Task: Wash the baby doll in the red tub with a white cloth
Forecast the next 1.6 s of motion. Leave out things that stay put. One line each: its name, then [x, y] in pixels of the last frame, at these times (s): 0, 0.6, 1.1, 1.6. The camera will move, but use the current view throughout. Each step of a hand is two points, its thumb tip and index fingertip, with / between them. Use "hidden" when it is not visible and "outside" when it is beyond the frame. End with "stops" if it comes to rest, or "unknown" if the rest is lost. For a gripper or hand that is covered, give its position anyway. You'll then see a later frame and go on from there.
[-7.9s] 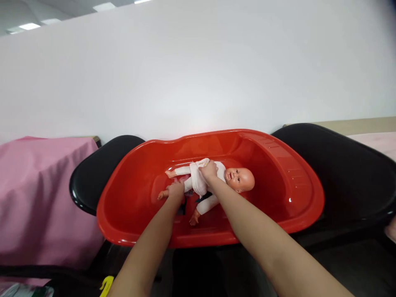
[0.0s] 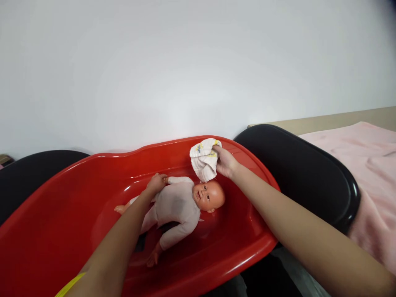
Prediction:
white patterned cloth: [205, 159] [190, 158] [175, 171] [161, 183]
right hand: [209, 146]/[203, 145] [197, 143]/[186, 148] unknown

